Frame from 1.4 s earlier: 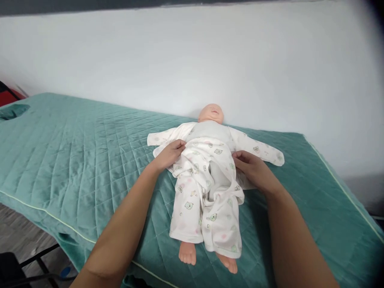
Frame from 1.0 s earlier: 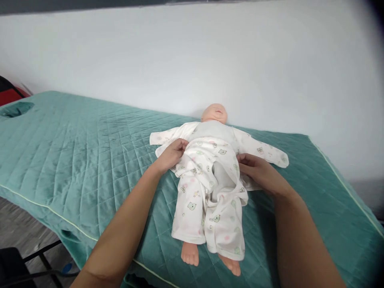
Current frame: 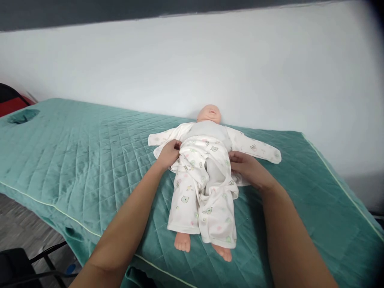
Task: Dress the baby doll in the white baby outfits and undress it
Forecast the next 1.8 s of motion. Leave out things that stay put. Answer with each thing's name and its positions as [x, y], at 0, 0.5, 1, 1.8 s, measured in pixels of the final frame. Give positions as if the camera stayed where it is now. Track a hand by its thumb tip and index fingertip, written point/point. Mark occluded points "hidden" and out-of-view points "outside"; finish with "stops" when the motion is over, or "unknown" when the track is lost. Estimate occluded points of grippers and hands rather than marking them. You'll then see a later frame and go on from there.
left hand: [183, 152]/[183, 148] [183, 153]/[188, 149] [182, 153]/[188, 150] [191, 148]/[192, 144]
right hand: [222, 163]/[225, 161] [221, 162]/[227, 160] [227, 159]/[228, 159] [219, 150]/[223, 149]

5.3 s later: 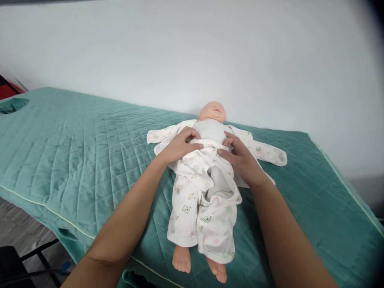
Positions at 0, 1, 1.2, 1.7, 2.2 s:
white printed baby pants: [204, 194] [207, 187] stops
left hand: [203, 145]/[199, 140] [205, 124]/[201, 126] [204, 124]/[201, 125] [201, 121]/[199, 122] [201, 122]/[205, 120]
right hand: [218, 150]/[223, 147] [222, 128]/[228, 132] [221, 127]/[227, 132] [222, 125]/[227, 134] [221, 124]/[225, 129]

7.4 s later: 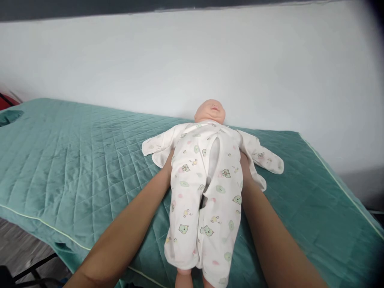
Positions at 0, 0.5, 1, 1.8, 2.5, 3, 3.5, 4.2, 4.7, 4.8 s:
white printed baby pants: [206, 194] [206, 188] [205, 186] [206, 185] [206, 185] [206, 185] [203, 180] [200, 180] [198, 197] [199, 194]
right hand: [220, 149]/[226, 151] [235, 137]/[219, 138] [231, 141]/[226, 145] [216, 126]/[221, 134] [217, 128]/[221, 135] [215, 126]/[217, 130] [228, 153]/[226, 141] [200, 232]/[194, 228] [201, 274]/[194, 269] [199, 266]/[194, 265]

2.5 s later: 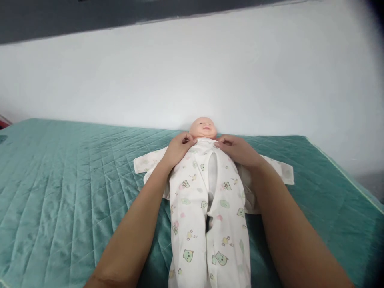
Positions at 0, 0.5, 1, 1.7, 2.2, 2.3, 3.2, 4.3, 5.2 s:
white printed baby pants: [209, 213] [209, 211] [204, 202] [201, 212] [199, 250] [201, 241] [204, 211] [203, 230] [203, 239]
left hand: [196, 139]/[192, 143] [192, 139]/[193, 139] [178, 166]/[182, 153] [169, 183]/[176, 173] [168, 177]/[174, 174] stops
right hand: [215, 142]/[220, 149] [212, 139]/[216, 143] [231, 172]/[227, 156] outside/[198, 286] outside outside outside outside outside

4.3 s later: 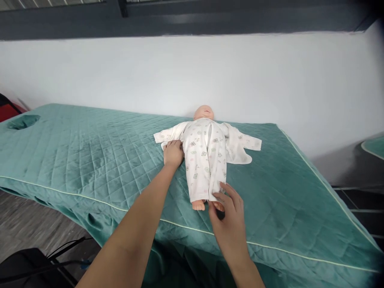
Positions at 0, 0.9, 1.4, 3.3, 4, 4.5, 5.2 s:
white printed baby shirt: [233, 142] [233, 142] [233, 142] [233, 142] [233, 142] [230, 145] [212, 133]
left hand: [179, 146]/[183, 144] [180, 145]/[183, 144] [193, 160]/[195, 151] [194, 166]/[194, 157] [179, 155]/[178, 157] [170, 145]/[167, 142] [160, 140]/[159, 141]
right hand: [212, 201]/[212, 194] [224, 202]/[222, 195] [223, 160]/[218, 155] [216, 169]/[208, 167] [222, 166]/[220, 171] [241, 153]/[244, 151] [212, 136]/[217, 141]

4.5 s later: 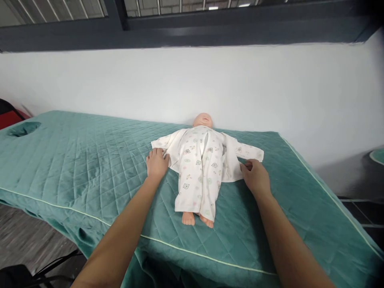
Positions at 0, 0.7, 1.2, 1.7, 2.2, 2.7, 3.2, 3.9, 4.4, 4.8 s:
white printed baby shirt: [229, 156] [212, 142] [205, 141] [202, 146] stops
left hand: [167, 155]/[164, 152] [156, 150]/[156, 150] [188, 148]/[191, 144] [188, 130]/[192, 126] [196, 125]/[202, 124] [200, 129]/[201, 131] [205, 125]/[205, 126] [205, 125]/[205, 125] [201, 130]/[204, 124] [201, 130]/[207, 127]
right hand: [241, 164]/[244, 162] [209, 149]/[215, 154] [213, 133]/[212, 131] [212, 133]/[209, 130] [210, 132]/[206, 131] [212, 132]/[206, 132] [209, 131]/[206, 127] [205, 131]/[203, 127] [205, 130]/[204, 128] [206, 129]/[206, 129]

